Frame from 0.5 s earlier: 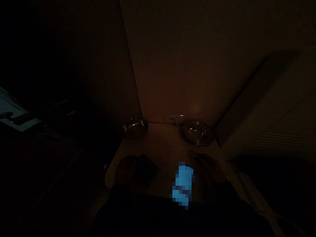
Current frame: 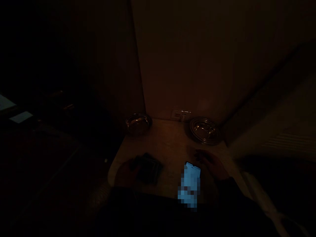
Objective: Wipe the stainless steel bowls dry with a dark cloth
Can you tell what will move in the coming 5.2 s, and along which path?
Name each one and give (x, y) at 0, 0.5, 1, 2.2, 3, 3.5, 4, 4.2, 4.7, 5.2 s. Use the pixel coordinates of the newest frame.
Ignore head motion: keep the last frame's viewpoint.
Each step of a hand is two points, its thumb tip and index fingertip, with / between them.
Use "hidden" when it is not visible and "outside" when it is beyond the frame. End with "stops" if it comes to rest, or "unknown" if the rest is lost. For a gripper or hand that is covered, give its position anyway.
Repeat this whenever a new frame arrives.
stainless steel bowl: (138, 124) (138, 124) (138, 124) (138, 124) (139, 124) (157, 129) (167, 137) (168, 139) stops
dark green cloth: (149, 169) (150, 170) (151, 168) (151, 176) stops
left hand: (139, 164)/(136, 161) (139, 164)/(137, 162) (140, 165)/(141, 161) (127, 135)/(129, 137) (128, 133)/(126, 130) (143, 134)/(142, 128) (156, 139)/(154, 136) (157, 140)/(156, 138) (154, 143)/(151, 145) (143, 151)/(141, 151)
right hand: (198, 154)/(194, 151) (180, 154)/(177, 150) (155, 166)/(152, 151) (152, 129)/(152, 128) (154, 125)/(154, 125) (173, 124)/(172, 122) (182, 131)/(182, 130) (183, 133)/(182, 131) (183, 136)/(183, 134) (181, 137)/(181, 135)

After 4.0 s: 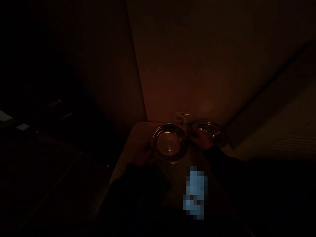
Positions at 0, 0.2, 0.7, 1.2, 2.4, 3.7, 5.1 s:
dark green cloth: (155, 185) (155, 185) (155, 185) (155, 185) (157, 182) (178, 171) (179, 171)
left hand: (158, 145)/(156, 141) (159, 146)/(158, 143) (156, 149)/(153, 151) (145, 158)/(143, 157) (153, 174)/(154, 170) (167, 165)/(167, 160) (154, 159)/(157, 162)
right hand: (185, 135)/(184, 134) (186, 137)/(185, 135) (186, 141)/(186, 138) (184, 141)/(184, 139) (195, 151)/(193, 147) (182, 169)/(179, 164) (197, 156)/(196, 162)

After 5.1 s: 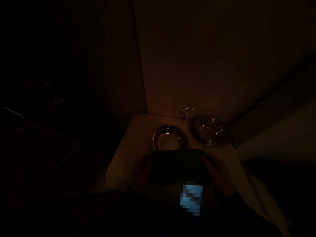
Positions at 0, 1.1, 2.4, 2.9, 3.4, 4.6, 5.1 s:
dark green cloth: (178, 167) (178, 159) (175, 152) (175, 161) (171, 160) (168, 157) (170, 164)
left hand: (152, 154)/(155, 157) (177, 179)/(170, 155) (162, 149)/(170, 146) (165, 150)/(167, 151) (163, 150)/(161, 146) (156, 149)/(157, 144) (156, 146)/(157, 141)
right hand: (199, 155)/(197, 160) (184, 146)/(182, 140) (175, 158)/(174, 143) unknown

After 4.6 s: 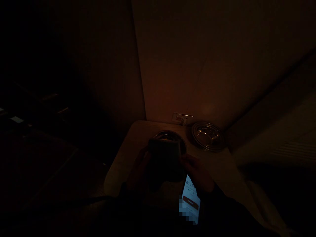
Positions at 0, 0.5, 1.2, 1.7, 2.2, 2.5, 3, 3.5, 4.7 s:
dark green cloth: (166, 161) (167, 168) (172, 164) (174, 174) (176, 174) (175, 172) (176, 176) (174, 174) (173, 166)
left hand: (154, 153)/(155, 149) (154, 151)/(155, 146) (165, 169)/(162, 150) (166, 166)/(163, 154) (173, 164)/(172, 157) (171, 168)/(170, 161) (172, 170)/(171, 162) (170, 168)/(169, 162) (169, 168)/(167, 156)
right hand: (179, 159)/(177, 160) (176, 161)/(177, 161) (178, 171)/(174, 152) (183, 162)/(181, 166) (180, 167)/(175, 161) (181, 165)/(178, 161) (183, 162)/(177, 151) (182, 166)/(182, 164) (178, 155)/(174, 151)

